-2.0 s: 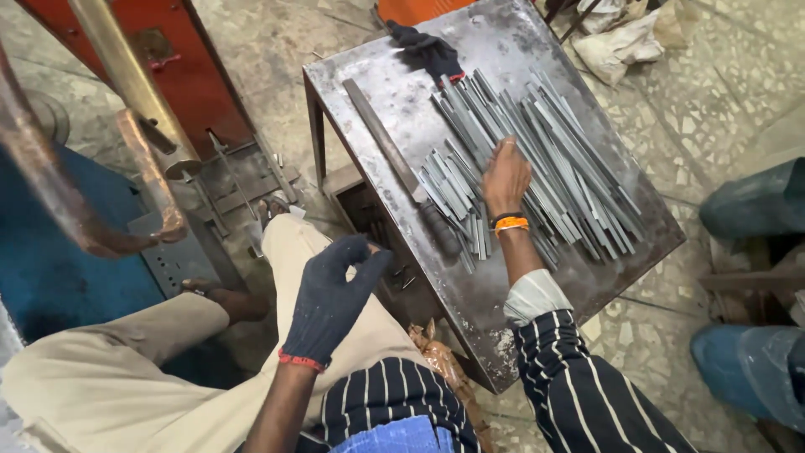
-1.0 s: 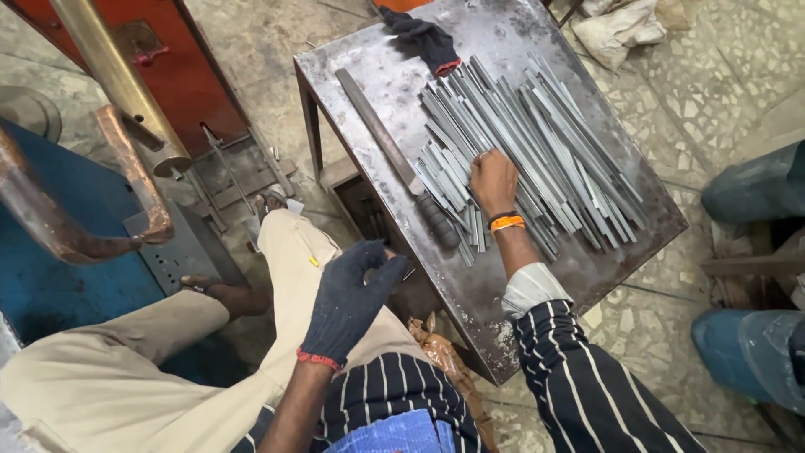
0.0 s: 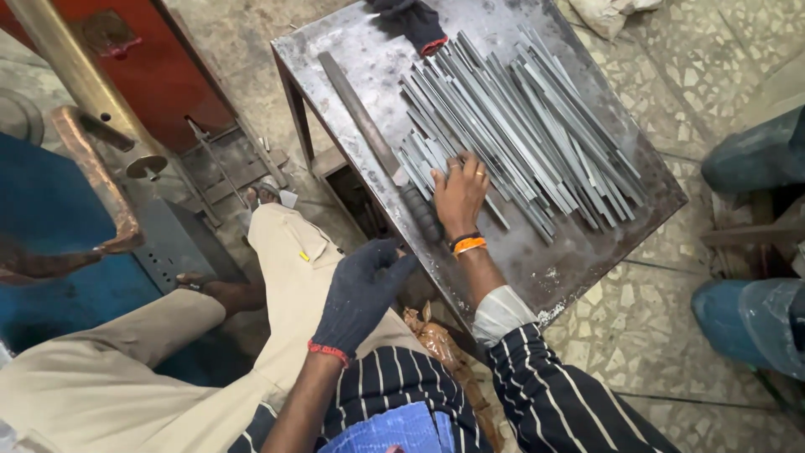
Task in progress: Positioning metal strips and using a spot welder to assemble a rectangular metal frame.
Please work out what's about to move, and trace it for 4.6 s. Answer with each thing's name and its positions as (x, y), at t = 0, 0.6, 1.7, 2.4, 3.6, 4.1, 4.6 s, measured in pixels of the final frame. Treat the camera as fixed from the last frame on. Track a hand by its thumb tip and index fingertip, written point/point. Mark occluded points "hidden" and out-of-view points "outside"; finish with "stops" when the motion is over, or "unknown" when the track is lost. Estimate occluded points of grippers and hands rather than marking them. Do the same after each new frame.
short metal strip: hidden hidden (452, 191) hidden (291, 240) (59, 342) (48, 327)
long metal strip: hidden hidden hidden hidden (458, 156) (236, 231) (216, 244)
left hand: (411, 263)/(400, 262) (405, 257)/(394, 261) (399, 236)/(397, 240) (353, 202)/(358, 200) (290, 251)/(297, 225) (76, 359)/(32, 321) (69, 339)/(21, 300)
right hand: (434, 173)/(448, 161) (427, 186)/(438, 179) (450, 187)/(459, 188) (471, 153)/(477, 153) (468, 118)/(459, 112) (183, 260)/(147, 221) (147, 282)/(106, 250)

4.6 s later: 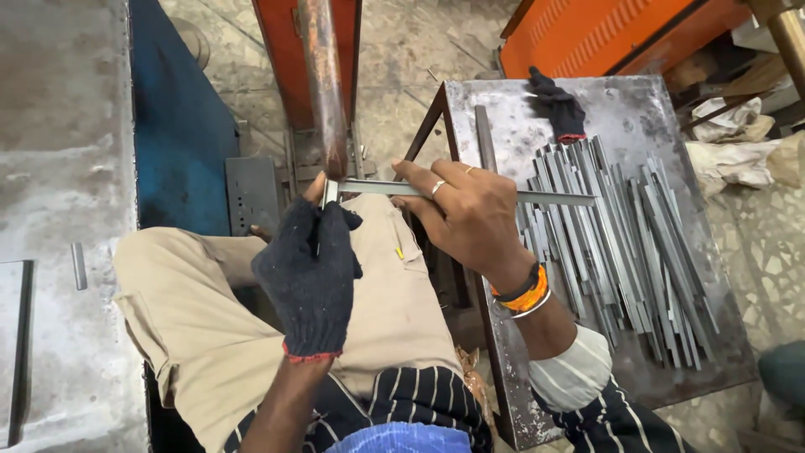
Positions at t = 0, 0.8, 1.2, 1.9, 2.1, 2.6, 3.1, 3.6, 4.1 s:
short metal strip: (330, 199) (335, 206) (335, 209) (341, 232) (337, 252) (246, 281) (266, 266) (243, 275) (191, 300)
long metal strip: (465, 194) (472, 193) (472, 191) (476, 202) (459, 226) (343, 243) (373, 231) (360, 231) (315, 237)
short metal strip: hidden hidden hidden hidden hidden hidden hidden (538, 194) (458, 231)
left hand: (336, 213)/(325, 172) (339, 202)/(331, 176) (340, 201)/(328, 174) (309, 219)/(329, 200) (418, 272)/(423, 253) (441, 245)/(446, 230) (457, 228)/(468, 227) (443, 221)/(455, 219) (402, 214)/(418, 211)
right hand: (397, 200)/(395, 164) (400, 197)/(403, 173) (398, 195)/(403, 171) (406, 202)/(410, 185) (403, 225)/(417, 212) (477, 216)/(475, 211) (536, 190)/(546, 194) (541, 183)/(546, 190) (456, 224)/(461, 203)

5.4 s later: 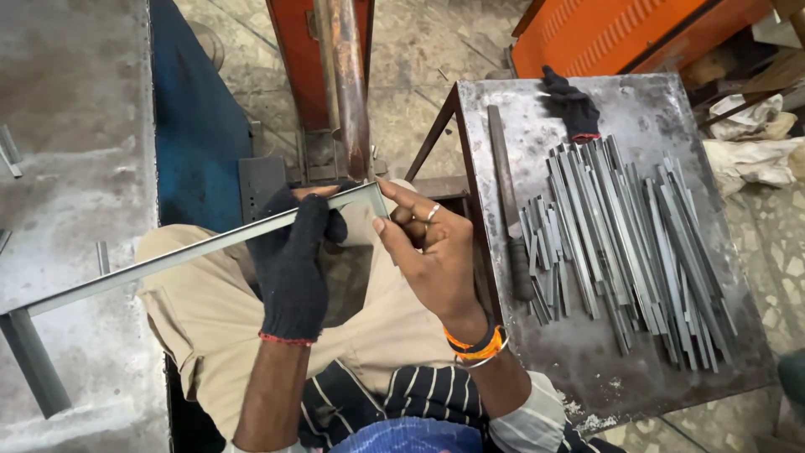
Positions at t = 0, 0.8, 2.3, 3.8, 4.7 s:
short metal strip: (35, 365) (64, 344) (464, 363) (462, 426) outside
long metal strip: (195, 249) (202, 243) (443, 253) (420, 290) (324, 333)
short metal strip: (381, 211) (376, 207) (488, 149) (459, 156) (324, 175)
long metal strip: hidden hidden hidden (520, 237) (402, 309)
left hand: (318, 198)/(335, 193) (313, 194)/(331, 193) (460, 209)/(450, 185) (430, 241)/(416, 200) (320, 288)/(289, 244)
right hand: (379, 224)/(383, 182) (374, 219)/(376, 181) (574, 211)/(578, 213) (508, 236)/(533, 195) (390, 303)/(396, 240)

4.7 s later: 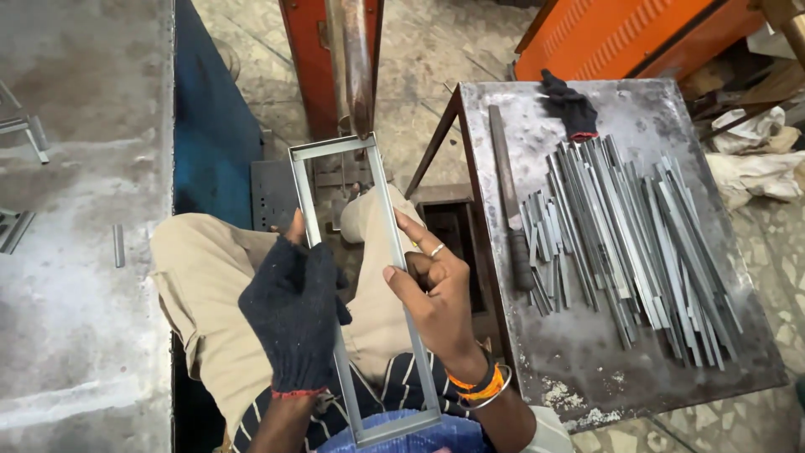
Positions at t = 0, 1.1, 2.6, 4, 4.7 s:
short metal strip: (396, 428) hidden (591, 170) (374, 213) (371, 202)
long metal strip: (327, 296) (443, 230) (483, 214) (217, 278) (205, 273)
short metal strip: (332, 147) (345, 175) (365, 186) (45, 262) (25, 253)
long metal strip: (401, 277) (455, 159) (483, 147) (198, 200) (184, 193)
left hand: (325, 253)/(297, 212) (425, 276)/(418, 264) (373, 179)/(337, 143) (204, 175)/(251, 208) (220, 143)/(258, 207)
right hand: (390, 271)/(397, 213) (436, 213)/(441, 146) (418, 158)/(413, 143) (376, 214)/(378, 177) (374, 199)/(373, 164)

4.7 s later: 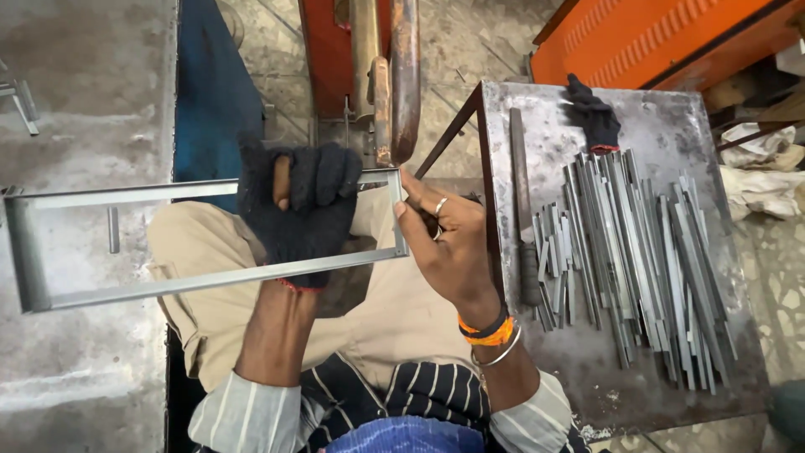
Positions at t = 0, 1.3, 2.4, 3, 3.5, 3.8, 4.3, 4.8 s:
short metal strip: (400, 211) (306, 221) hidden hidden hidden hidden hidden hidden
long metal strip: (220, 278) (165, 276) hidden hidden hidden hidden hidden hidden
long metal strip: (201, 190) (132, 174) hidden hidden hidden hidden hidden hidden
long metal strip: hidden hidden hidden hidden (619, 211) (510, 230) (472, 222) (430, 230)
left hand: (243, 138)/(279, 209) (235, 165)/(236, 183) (400, 213)/(386, 212) (494, 239)/(477, 240) (497, 237)/(486, 239) (509, 222)/(510, 216) (487, 195)/(491, 188) (476, 202)/(468, 194)
right hand: (402, 206)/(403, 169) (353, 217)/(357, 215) (480, 224)/(493, 229) (580, 214)/(583, 219) (613, 218)/(625, 208) (515, 228)/(512, 214) (537, 239)/(548, 246) (546, 238)/(551, 240)

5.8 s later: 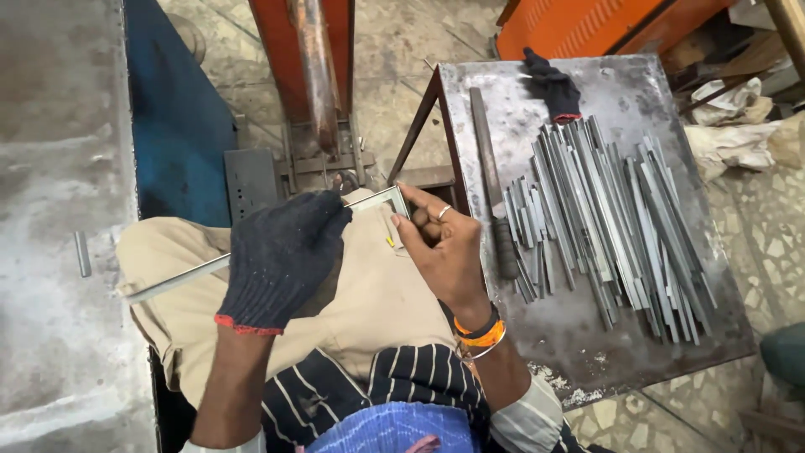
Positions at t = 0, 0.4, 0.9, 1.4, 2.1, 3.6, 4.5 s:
long metal strip: (262, 247) (197, 247) (150, 228) (169, 234) (351, 223) hidden hidden
short metal strip: (401, 211) (368, 204) (336, 177) (347, 184) (480, 209) hidden hidden
left hand: (342, 218)/(339, 206) (304, 216)/(297, 200) (266, 180)/(257, 170) (274, 189)/(269, 180) (328, 234)/(326, 220) (462, 238)/(462, 218) (461, 208)/(456, 192)
right hand: (397, 220)/(402, 184) (366, 217)/(369, 177) (335, 185)/(338, 150) (347, 190)/(346, 155) (479, 199)/(502, 171) (547, 195)/(562, 196) (471, 203)/(479, 193)

